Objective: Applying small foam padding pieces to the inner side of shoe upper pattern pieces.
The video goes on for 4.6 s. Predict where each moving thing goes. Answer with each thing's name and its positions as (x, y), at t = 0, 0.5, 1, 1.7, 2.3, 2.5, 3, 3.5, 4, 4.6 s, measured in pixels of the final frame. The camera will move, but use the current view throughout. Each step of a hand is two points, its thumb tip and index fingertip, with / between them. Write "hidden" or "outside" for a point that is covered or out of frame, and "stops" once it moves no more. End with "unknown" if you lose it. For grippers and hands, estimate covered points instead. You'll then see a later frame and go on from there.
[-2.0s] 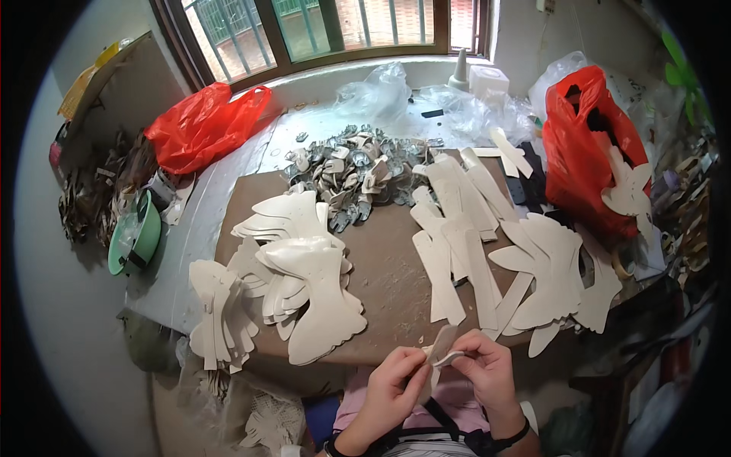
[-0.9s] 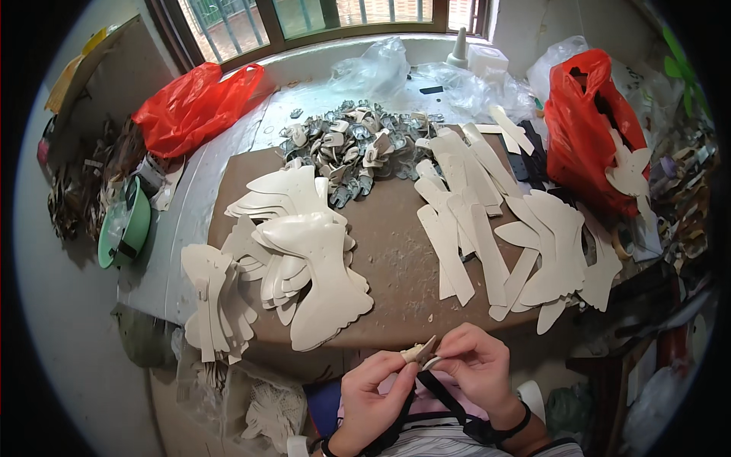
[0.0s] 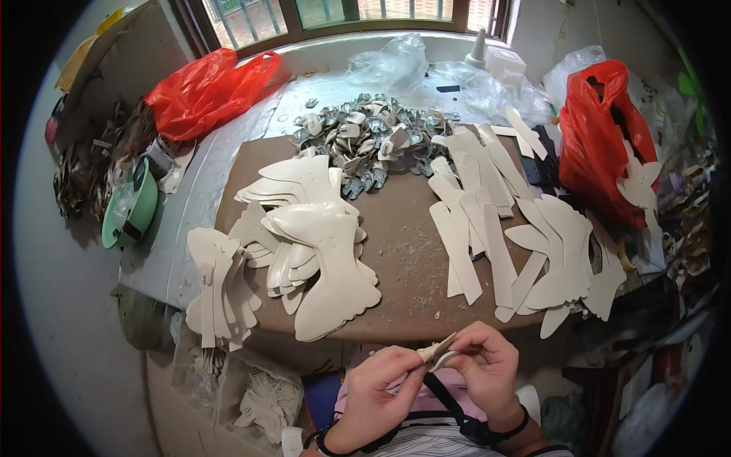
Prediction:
cream leather strap: (439, 350) (439, 351) (428, 376) (412, 360) (448, 355) (459, 346) (447, 340) (427, 368) (447, 348) (423, 378)
small cream-covered metal buckle: (443, 360) (445, 362) (446, 377) (431, 380) (420, 380) (424, 385) (419, 382) (420, 384) (426, 390) (430, 372)
left hand: (423, 370)/(425, 358) (432, 376)/(425, 364) (429, 397)/(427, 391) (419, 390)/(401, 369) (404, 374)/(415, 366) (412, 381)/(419, 369) (410, 385)/(409, 373) (411, 388)/(420, 371) (443, 396)/(437, 382) (422, 386)/(412, 373)
right hand: (446, 357)/(454, 349) (445, 359)/(443, 334) (439, 388)/(442, 374) (423, 389)/(430, 373) (423, 386)/(428, 381) (424, 386)/(431, 378) (429, 380)/(436, 370) (430, 381)/(436, 366) (439, 384)/(446, 382) (433, 385)/(437, 367)

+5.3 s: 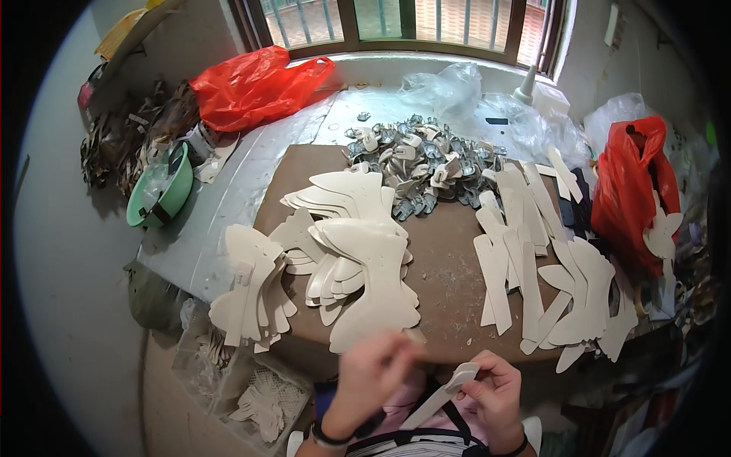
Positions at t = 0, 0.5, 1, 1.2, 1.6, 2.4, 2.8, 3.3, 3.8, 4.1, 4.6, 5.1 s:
cream leather strap: (432, 406) (444, 394) (440, 393) (424, 380) (387, 370) (456, 393) (475, 403) stops
small cream-covered metal buckle: (465, 374) (469, 376) (462, 380) (454, 366) (410, 329) (475, 385) (494, 396) (494, 393) (486, 391) (484, 388) (485, 403) (488, 403)
cream wing-shaped shoe upper: (380, 275) (381, 274) (395, 266) (382, 269) (372, 273) (455, 361) (471, 378) (483, 376) (485, 367) (486, 365) (466, 381) (474, 391)
left hand: (417, 352)/(412, 344) (394, 307)/(368, 282) (396, 305)/(396, 285) (385, 301)/(367, 282) (358, 287)/(359, 270) (442, 385)/(441, 368) (460, 398)/(463, 393) (470, 398)/(474, 391) (472, 393)/(473, 388) (468, 395)/(468, 391) (467, 400)/(475, 389) (459, 409)/(468, 392)
right hand: (460, 386)/(466, 373) (467, 388)/(471, 374) (460, 391)/(464, 377) (449, 377)/(452, 362) (414, 333)/(399, 316) (467, 395)/(474, 381) (482, 397)/(495, 385) (493, 395)/(500, 380) (489, 391)/(492, 376) (481, 398)/(488, 377) (483, 401)/(488, 396) (486, 400)/(495, 397)

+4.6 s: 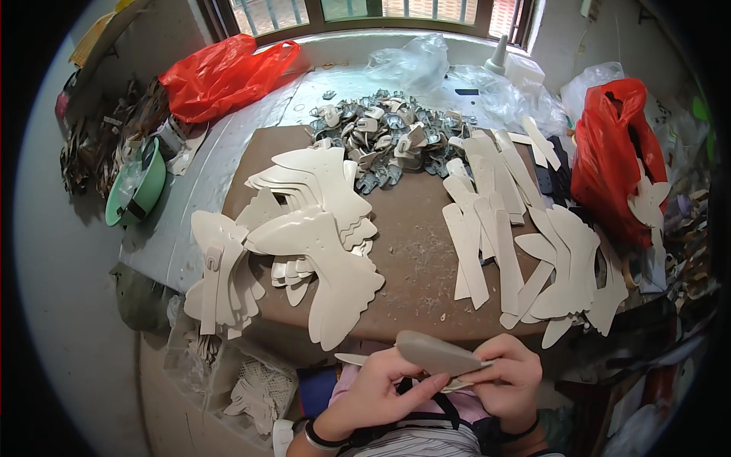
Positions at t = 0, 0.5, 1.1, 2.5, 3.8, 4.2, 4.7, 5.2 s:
cream leather strap: (450, 388) (454, 388) hidden hidden (206, 294) stops
small cream-covered metal buckle: (460, 384) (463, 384) hidden hidden (203, 257) hidden hidden hidden
cream wing-shaped shoe upper: (439, 360) (447, 370) (440, 399) (418, 407) (213, 263) stops
small cream-covered metal buckle: hidden hidden hidden hidden (401, 160) (497, 219) (490, 299) (442, 361)
cream leather strap: hidden hidden hidden hidden hidden hidden (424, 276) (432, 347)
cream leather strap: (466, 255) (466, 255) (466, 255) (466, 255) (466, 255) (466, 255) (439, 258) (443, 259)
left hand: (441, 381)/(450, 368) (433, 391)/(442, 372) (419, 402)/(433, 381) (395, 418)/(403, 413) (267, 271)/(253, 256) (459, 272)/(445, 247) (432, 285)/(410, 248) (422, 355)/(421, 341)
right hand: (461, 381)/(465, 375) (464, 380)/(472, 377) (449, 414)/(452, 409) (432, 422)/(432, 407) (400, 180)/(396, 175) (501, 217)/(494, 216) (500, 297)/(491, 293) (449, 361)/(445, 353)

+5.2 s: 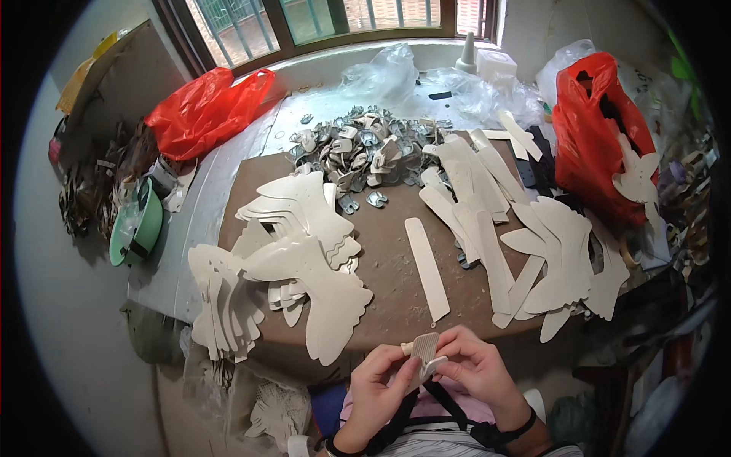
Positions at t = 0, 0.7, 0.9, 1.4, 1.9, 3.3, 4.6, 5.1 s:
small cream-covered metal buckle: (434, 367) (429, 367) (433, 369) (432, 379) (412, 394) (411, 400) (396, 389) (403, 378)
cream leather strap: (423, 354) (425, 356) (425, 359) (402, 368) (455, 363) (454, 351) (394, 395) (387, 408)
left hand: (415, 363)/(412, 349) (415, 379)/(411, 363) (421, 384)/(413, 370) (412, 387)/(412, 379) (399, 385)/(414, 379) (424, 405)/(414, 394) (400, 392)/(385, 387) (389, 392)/(377, 389)
right hand: (440, 366)/(436, 358) (431, 367)/(429, 361) (433, 370)/(431, 366) (425, 388)/(427, 370) (422, 396)/(420, 391) (424, 395)/(427, 389) (406, 395)/(403, 385) (405, 389)/(414, 373)

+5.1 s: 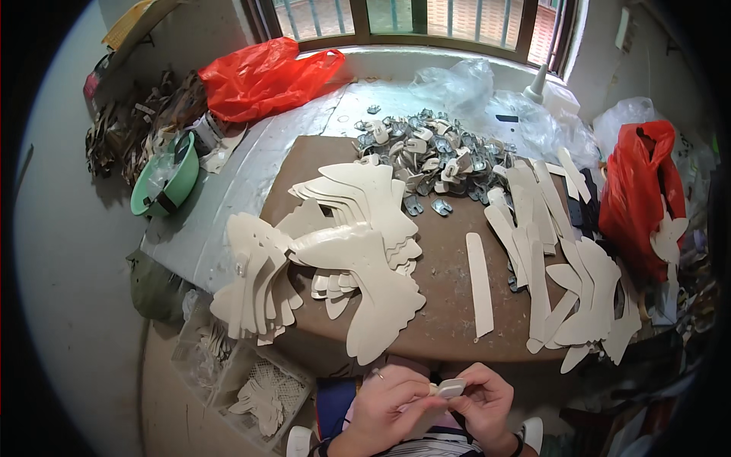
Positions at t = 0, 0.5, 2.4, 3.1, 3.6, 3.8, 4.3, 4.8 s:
cream wing-shaped shoe upper: (369, 272) (369, 272) (378, 265) (354, 316) (426, 358) (427, 361) (449, 373) (457, 373)
small cream-covered metal buckle: (451, 387) (482, 380) (468, 353) (436, 323) (463, 380) (455, 391) (473, 394) (473, 392)
cream leather strap: (429, 416) (456, 400) (449, 376) (442, 387) (438, 394) (441, 395) (458, 401) hidden
right hand: (448, 398)/(459, 384) (479, 391)/(489, 376) (475, 360)/(471, 343) (439, 332)/(439, 318) (461, 388)/(467, 371) (459, 393)/(465, 385) (468, 399)/(477, 385) (474, 391)/(476, 377)

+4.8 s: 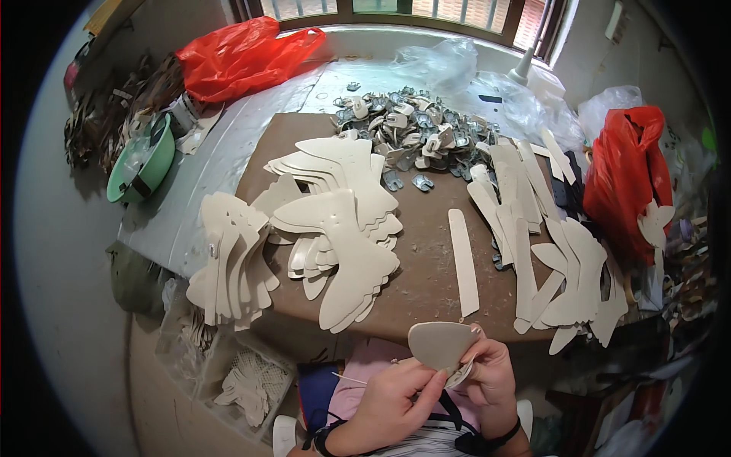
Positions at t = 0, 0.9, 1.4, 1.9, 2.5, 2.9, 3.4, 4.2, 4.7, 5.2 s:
cream wing-shaped shoe upper: (443, 355) (435, 354) (454, 374) (451, 394) (445, 405) (443, 404) (444, 411) (436, 407) (216, 240) (237, 240)
small cream-covered metal buckle: (460, 375) (453, 372) hidden hidden hidden hidden hidden hidden (211, 241) hidden
left hand: (442, 381)/(441, 377) (440, 361)/(441, 361) (445, 390)/(452, 369) (434, 407)/(442, 395) (421, 423)/(437, 410) (424, 411)/(439, 388) (423, 424)/(433, 419) (417, 430)/(430, 426) (210, 251)/(201, 242) (248, 263)/(210, 243)
right hand: (461, 374)/(463, 359) (451, 380)/(454, 364) (454, 378)/(462, 359) (453, 415)/(461, 409) (447, 430)/(457, 418) (458, 430)/(454, 426) (455, 433)/(455, 427) (447, 428)/(444, 413) (410, 389)/(412, 354) (422, 373)/(419, 361)

